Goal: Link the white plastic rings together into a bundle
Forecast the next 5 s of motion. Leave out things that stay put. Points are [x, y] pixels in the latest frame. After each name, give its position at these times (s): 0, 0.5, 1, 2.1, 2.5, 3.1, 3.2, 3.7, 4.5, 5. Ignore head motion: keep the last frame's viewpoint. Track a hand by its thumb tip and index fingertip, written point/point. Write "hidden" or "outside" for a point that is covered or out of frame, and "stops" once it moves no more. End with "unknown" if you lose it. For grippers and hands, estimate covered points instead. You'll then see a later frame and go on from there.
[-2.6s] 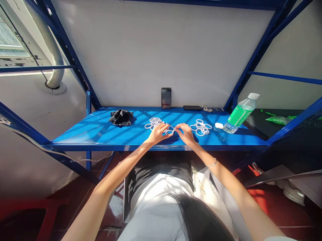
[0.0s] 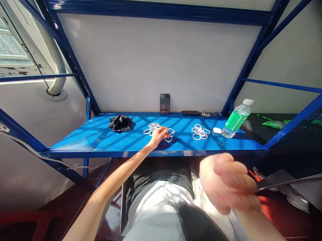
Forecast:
white plastic ring: hidden hidden hidden hidden hidden hidden [197, 127] [196, 123] [171, 135] [172, 135]
left hand: [168, 129]/[168, 130] [167, 130]/[167, 131] [171, 134]/[172, 129] [175, 140]/[173, 134] [175, 140]/[173, 134] [163, 131]/[161, 126] [162, 131]/[161, 127] [162, 130]/[162, 127] [170, 138]/[171, 137] [170, 139]/[170, 139]

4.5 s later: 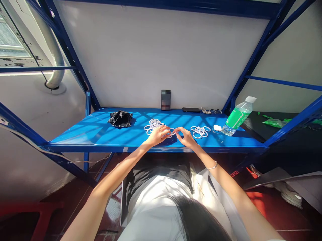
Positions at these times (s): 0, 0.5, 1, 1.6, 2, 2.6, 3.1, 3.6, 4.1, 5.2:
white plastic ring: hidden hidden hidden hidden hidden hidden hidden hidden [204, 130] [171, 131]
left hand: [170, 134]/[171, 133] [171, 135]/[171, 135] [168, 131]/[168, 135] [173, 138]/[172, 130] [172, 138]/[172, 130] [172, 138]/[172, 131] [172, 137]/[172, 131] [165, 128]/[161, 123] [165, 129]/[161, 122] [172, 137]/[172, 133]
right hand: [177, 133]/[174, 133] [176, 131]/[174, 127] [175, 133]/[173, 132] [174, 134]/[173, 134] [174, 134]/[174, 134] [174, 134]/[175, 136] [174, 134]/[174, 135] [195, 126]/[191, 122] [209, 130]/[205, 127] [175, 132]/[174, 130]

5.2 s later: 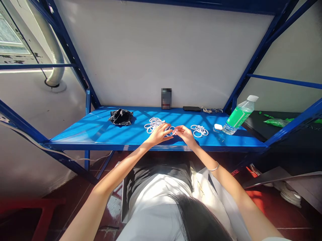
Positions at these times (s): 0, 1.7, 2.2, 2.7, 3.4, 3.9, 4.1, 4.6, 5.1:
white plastic ring: [172, 130] [166, 128] [165, 126] [165, 126] [168, 128] stops
left hand: [172, 136]/[173, 132] [169, 130]/[171, 125] [168, 127]/[169, 124] [165, 125]/[168, 120] [170, 129]/[171, 125] [172, 132]/[170, 124] [172, 133]/[170, 125] stops

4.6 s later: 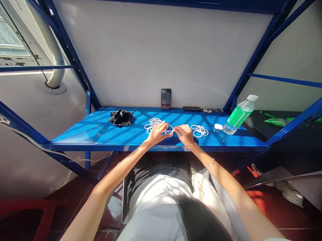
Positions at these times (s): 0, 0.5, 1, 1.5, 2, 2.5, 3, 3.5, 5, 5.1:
white plastic ring: hidden hidden hidden hidden hidden [186, 123] [175, 124] [173, 127] [170, 129] [170, 129]
left hand: [172, 133]/[170, 124] [172, 135]/[170, 127] [173, 135]/[170, 128] [172, 135]/[170, 128] [162, 125]/[159, 121] [162, 125]/[161, 120] [171, 133]/[175, 128] [171, 129]/[171, 132] [171, 133]/[171, 124] [172, 133]/[171, 124]
right hand: [174, 130]/[173, 130] [172, 131]/[173, 133] [173, 131]/[173, 134] [172, 131]/[173, 134] [185, 125]/[185, 124] [187, 125]/[181, 123] [179, 131]/[172, 132] [176, 130]/[172, 124] [175, 130]/[174, 129] [175, 129]/[174, 129]

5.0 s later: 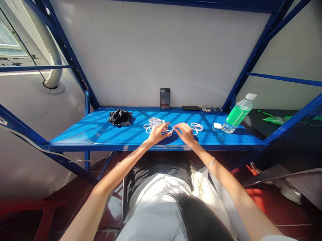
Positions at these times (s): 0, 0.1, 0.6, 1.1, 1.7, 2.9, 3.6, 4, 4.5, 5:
white plastic ring: hidden hidden hidden hidden hidden [178, 124] [169, 127] stops
left hand: [171, 132]/[170, 124] [171, 132]/[170, 124] [171, 133]/[170, 125] [172, 134]/[171, 127] [172, 134]/[171, 127] [165, 126]/[162, 120] [170, 131]/[171, 130] [168, 127]/[168, 128] [169, 129]/[170, 129] [172, 134]/[172, 125]

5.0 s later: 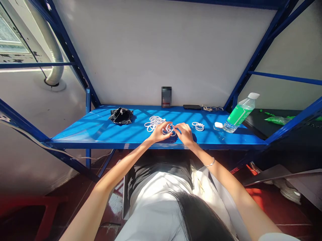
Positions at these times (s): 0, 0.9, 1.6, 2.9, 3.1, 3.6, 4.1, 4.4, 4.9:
left hand: [173, 132]/[173, 124] [174, 133]/[171, 127] [170, 127]/[167, 121] [172, 131]/[171, 131] [172, 131]/[172, 132] [170, 128]/[172, 130] [174, 134]/[174, 123] [173, 133]/[172, 125] [174, 134]/[172, 127]
right hand: [173, 129]/[172, 129] [174, 128]/[173, 131] [180, 125]/[179, 123] [174, 131]/[172, 125] [175, 129]/[173, 124] [176, 128]/[174, 126] [176, 129]/[174, 129] [175, 129]/[173, 128] [175, 129]/[174, 130]

